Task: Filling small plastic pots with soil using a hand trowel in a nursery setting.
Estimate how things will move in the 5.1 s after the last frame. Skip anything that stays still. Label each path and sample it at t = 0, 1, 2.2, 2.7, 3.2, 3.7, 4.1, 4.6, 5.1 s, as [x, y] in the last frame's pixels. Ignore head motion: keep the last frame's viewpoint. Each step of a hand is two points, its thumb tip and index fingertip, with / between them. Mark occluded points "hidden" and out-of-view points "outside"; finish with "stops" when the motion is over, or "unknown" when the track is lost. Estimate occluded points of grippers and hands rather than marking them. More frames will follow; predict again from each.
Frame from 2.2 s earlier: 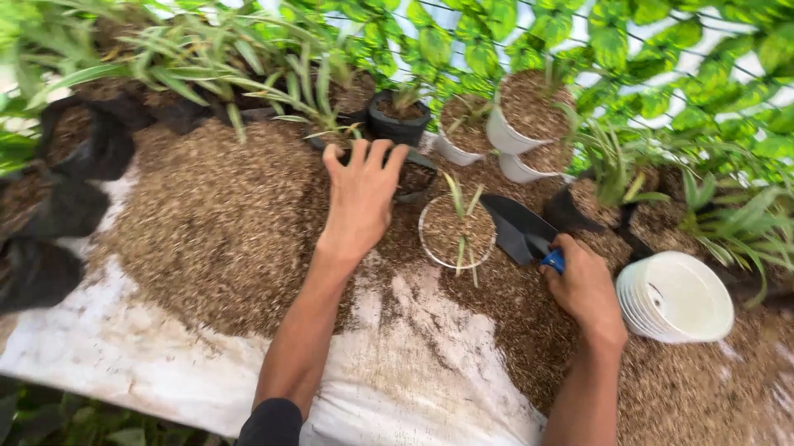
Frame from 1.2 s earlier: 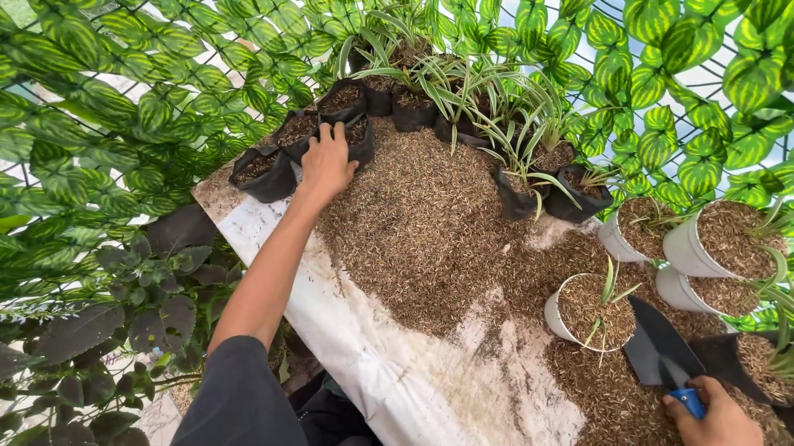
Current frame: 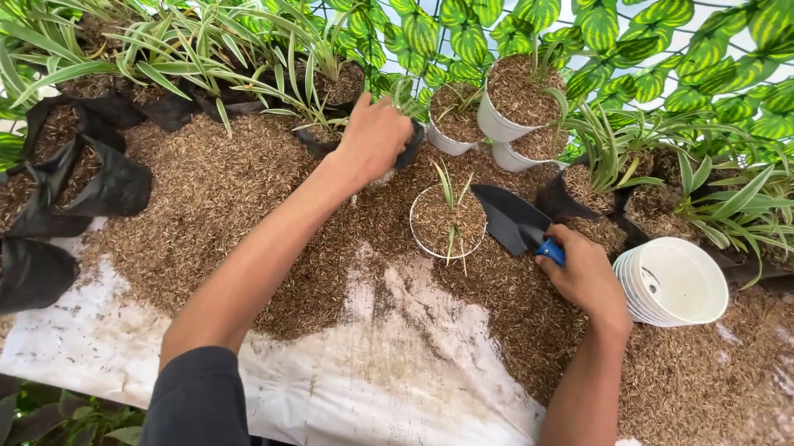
black grow bag with seedling: [397, 139] [387, 180] [387, 180] [387, 180] [387, 180] [387, 180] [397, 182] [399, 179] [401, 141]
white pot with seedling: [448, 222] [455, 222] [399, 91] [400, 107] [398, 110] [398, 107] [396, 93] stops
blue-handled trowel: [517, 224] [520, 225] [517, 224] [517, 223] [516, 224] [526, 212] [533, 194] [518, 194] [471, 165]
left hand: [396, 152]/[393, 144] [437, 262]/[494, 169] [406, 132]/[429, 33] [416, 142]/[448, 46] [420, 142]/[448, 47] [425, 140]/[444, 46] [393, 217]/[428, 123] [373, 192]/[430, 126] [372, 163]/[426, 72]
right hand: [538, 265]/[543, 241] [538, 265]/[541, 240] [541, 262]/[541, 253] [540, 260]/[542, 253] [539, 261]/[544, 253] [550, 250]/[557, 224] [559, 234]/[569, 208] [546, 226]/[553, 201] [500, 193]/[501, 171]

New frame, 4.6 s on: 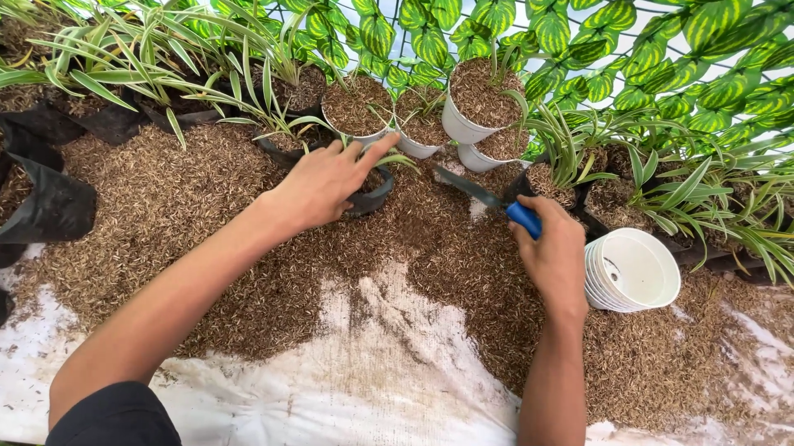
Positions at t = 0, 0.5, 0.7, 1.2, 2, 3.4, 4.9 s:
black grow bag with seedling: [366, 187] [365, 148] [364, 147] [365, 148] [373, 159] [384, 169] [384, 169]
blue-handled trowel: [484, 196] [437, 169] [431, 197] [395, 192] [446, 214] [486, 209] [487, 210]
left hand: [339, 202]/[394, 133] [337, 172]/[385, 78] [333, 170]/[383, 79] [333, 167]/[384, 79] [346, 175]/[391, 100] [354, 246]/[335, 221] [302, 262]/[322, 233]
right hand: [513, 226]/[518, 201] [467, 195]/[467, 174] [468, 211]/[461, 188] [434, 200]/[422, 176] [485, 225]/[472, 200] [508, 240]/[514, 219] [508, 241]/[513, 220]

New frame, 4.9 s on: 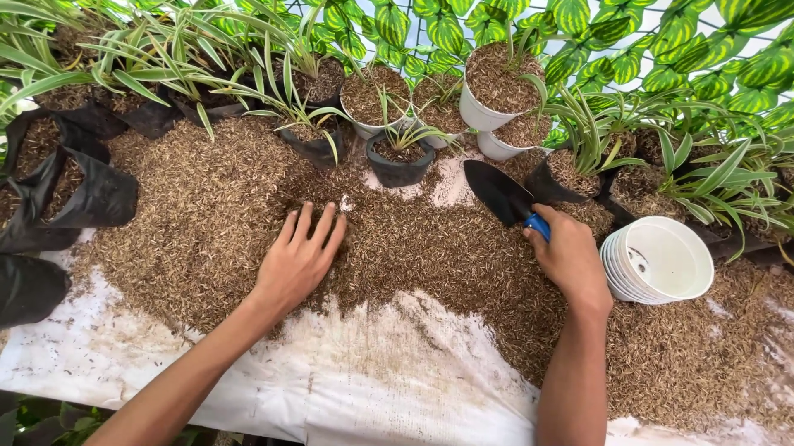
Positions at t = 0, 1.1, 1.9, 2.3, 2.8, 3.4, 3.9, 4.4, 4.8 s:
blue-handled trowel: [505, 198] [504, 198] [510, 193] [420, 265] [387, 257] [414, 266] [447, 294] [505, 213] [531, 214]
left hand: [321, 249]/[341, 220] [422, 213]/[419, 194] [421, 257]/[440, 209] [319, 173]/[334, 190] [340, 176]/[350, 182] [384, 196]/[373, 180] [372, 198]/[385, 190] [451, 237]/[419, 196] [452, 185]/[465, 173]
right hand: [525, 230]/[532, 208] [524, 228]/[528, 208] [544, 214]/[536, 210] [459, 303]/[440, 276] [416, 301]/[408, 286] [442, 311]/[439, 300] [493, 325]/[488, 315] [519, 249]/[523, 239] [542, 266]/[553, 244]

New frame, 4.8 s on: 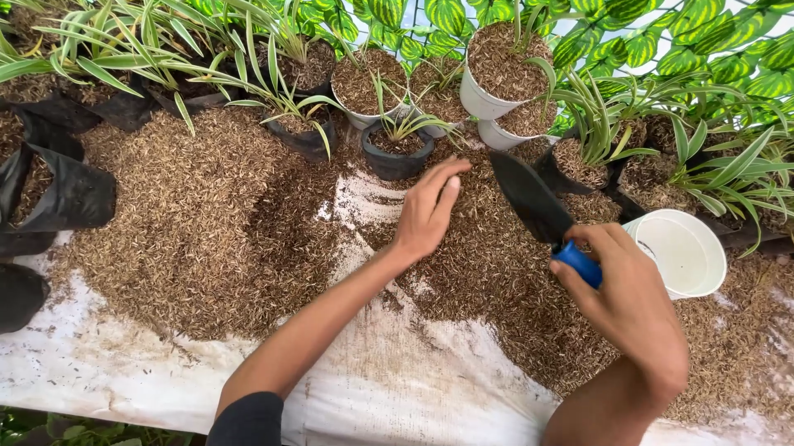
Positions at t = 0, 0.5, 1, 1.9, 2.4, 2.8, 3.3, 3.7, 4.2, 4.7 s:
blue-handled trowel: [541, 211] [477, 308] [488, 309] [467, 257] [459, 254] [458, 273] [477, 217] [486, 199] stops
white plastic pot with drainage holes: [680, 253] [680, 253] [680, 253] [680, 253] [680, 253] [680, 253] [680, 253] [680, 253] [678, 248] [718, 227]
left hand: [456, 180]/[469, 166] [475, 176]/[479, 155] [477, 168]/[478, 160] [460, 159]/[469, 157] [450, 153]/[473, 156] [437, 161]/[467, 164] [437, 175]/[458, 154] [476, 221]/[473, 179] [453, 187]/[459, 167] [421, 192]/[429, 161]
right hand: [553, 267]/[563, 242] [526, 327]/[505, 305] [536, 335]/[519, 302] [504, 290]/[498, 261] [494, 286]/[485, 259] [505, 303]/[491, 278] [502, 244]/[500, 224] [519, 204]/[514, 190] [617, 258]/[648, 251] [666, 238]/[673, 236]

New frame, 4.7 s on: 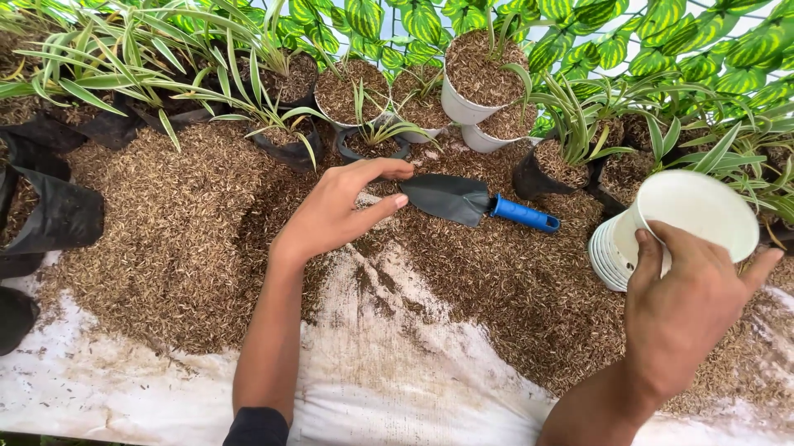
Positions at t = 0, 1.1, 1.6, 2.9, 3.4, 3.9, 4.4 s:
blue-handled trowel: [469, 202] [465, 200] [514, 183] [527, 216] [521, 214] [530, 216] [483, 210]
white plastic pot with drainage holes: [692, 221] [400, 247] [404, 233] [410, 231] stops
left hand: [404, 198]/[411, 168] [372, 298]/[409, 208] [386, 287]/[407, 194] [393, 283]/[414, 191] [397, 287]/[419, 194] [397, 279]/[419, 184] [402, 282]/[415, 181]
right hand: [645, 232]/[651, 231] [520, 219]/[521, 186] [532, 222]/[551, 195] [550, 222]/[561, 214] [535, 218]/[563, 223] [545, 219]/[573, 224] [501, 210]/[524, 195]

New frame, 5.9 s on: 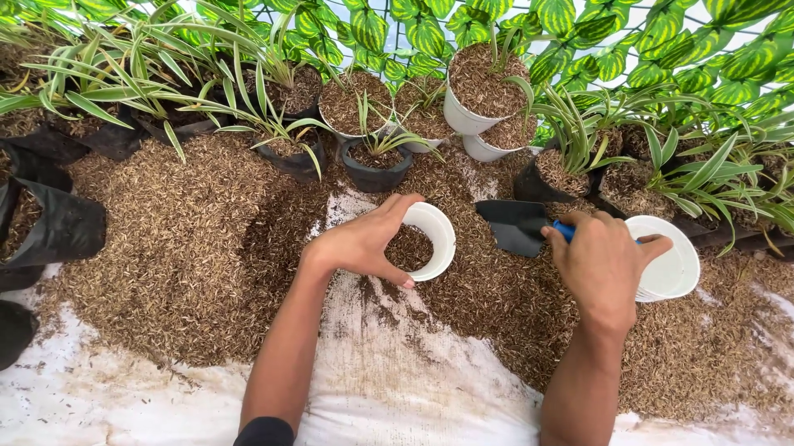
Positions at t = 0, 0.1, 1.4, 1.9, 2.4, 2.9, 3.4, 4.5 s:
blue-handled trowel: [524, 227] [522, 229] [533, 201] [464, 213] [458, 225] [468, 232] [460, 240] [460, 244]
left hand: [407, 288]/[426, 201] [406, 288]/[425, 199] [409, 186]/[434, 195] [390, 179]/[450, 198] [393, 181]/[445, 203] [400, 181]/[455, 208] stops
right hand: [545, 231]/[564, 232] [545, 233]/[558, 234] [507, 202]/[498, 193] [454, 204]/[459, 211] [457, 226]/[469, 249] [465, 231]/[465, 236] [453, 240]/[451, 238] [452, 242]/[450, 242]

